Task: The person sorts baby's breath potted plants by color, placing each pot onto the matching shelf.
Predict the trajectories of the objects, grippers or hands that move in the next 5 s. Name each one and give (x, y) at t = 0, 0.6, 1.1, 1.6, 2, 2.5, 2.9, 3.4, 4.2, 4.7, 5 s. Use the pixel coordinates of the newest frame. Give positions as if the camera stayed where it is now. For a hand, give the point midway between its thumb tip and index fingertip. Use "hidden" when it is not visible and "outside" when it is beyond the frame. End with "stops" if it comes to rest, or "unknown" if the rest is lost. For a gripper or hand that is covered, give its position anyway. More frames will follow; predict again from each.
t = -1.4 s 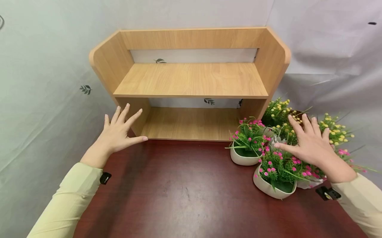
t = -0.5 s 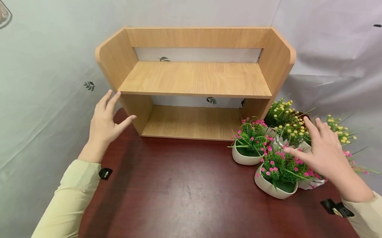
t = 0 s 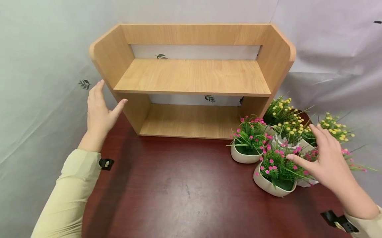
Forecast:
left hand: (108, 89) (106, 81) (104, 77) (103, 77) (102, 78) (101, 78) (102, 77) (107, 78) stops
right hand: (302, 139) (310, 150) (312, 160) (321, 169) (314, 179) (298, 184) (290, 187) (283, 184) (289, 187) stops

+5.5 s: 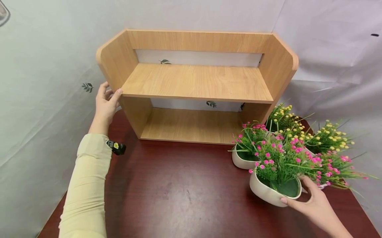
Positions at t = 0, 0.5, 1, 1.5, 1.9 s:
pink baby's breath in smooth cream oval pot: (278, 177) (278, 169) (272, 162) (264, 153) (257, 146)
right hand: (290, 188) (288, 181) (282, 175) (274, 166) (268, 158)

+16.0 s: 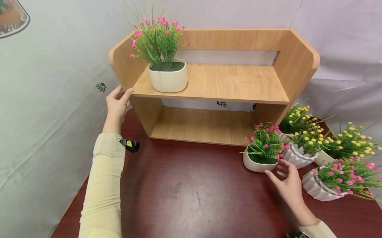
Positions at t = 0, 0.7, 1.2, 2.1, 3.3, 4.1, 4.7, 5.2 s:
pink baby's breath with broad leaves in cream oval pot: (263, 151) (263, 151) (261, 151) (258, 155) (255, 156) (264, 145) (268, 134) (269, 125)
right hand: (274, 168) (270, 163) (268, 161) (264, 165) (261, 167) (271, 157) (277, 145) (278, 135)

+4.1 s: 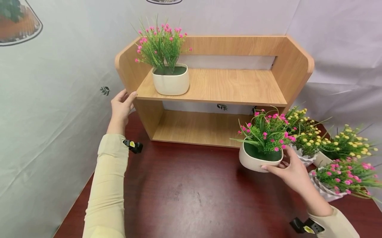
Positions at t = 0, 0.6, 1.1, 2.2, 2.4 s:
pink baby's breath with broad leaves in cream oval pot: (263, 144) (266, 133) (266, 124) (250, 92) (248, 89)
right hand: (270, 157) (276, 145) (276, 135) (256, 102) (254, 98)

